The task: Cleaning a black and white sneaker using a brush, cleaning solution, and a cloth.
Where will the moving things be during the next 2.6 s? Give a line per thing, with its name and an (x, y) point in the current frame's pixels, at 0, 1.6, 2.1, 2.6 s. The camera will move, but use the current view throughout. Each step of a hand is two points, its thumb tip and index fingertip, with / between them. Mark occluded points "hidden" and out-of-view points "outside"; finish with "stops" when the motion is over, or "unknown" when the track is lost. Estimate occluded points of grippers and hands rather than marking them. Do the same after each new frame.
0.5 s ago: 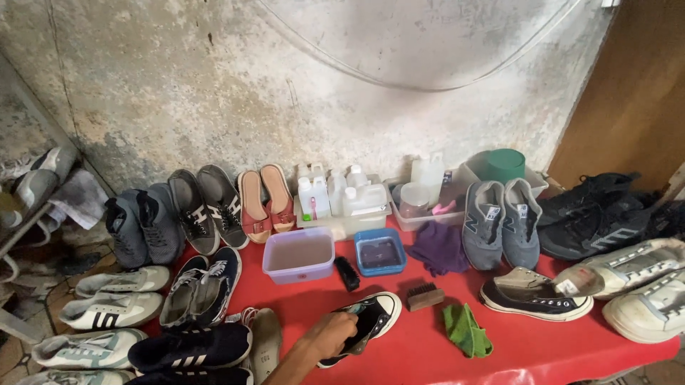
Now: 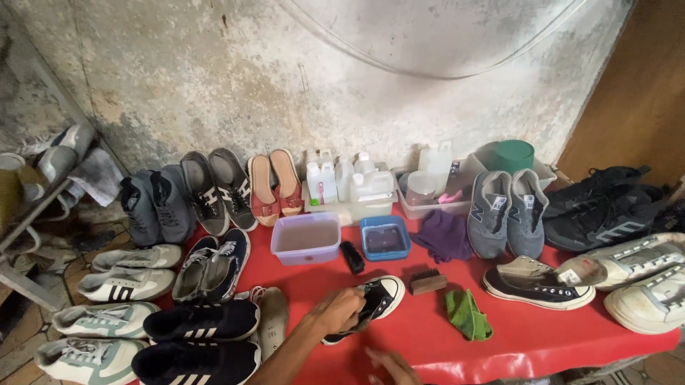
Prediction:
black and white canvas sneaker: (367, 306) (387, 319) (383, 320) (380, 319)
left hand: (350, 314)/(349, 314) (389, 289)/(382, 287) (378, 276)/(364, 282) (346, 278)/(351, 285)

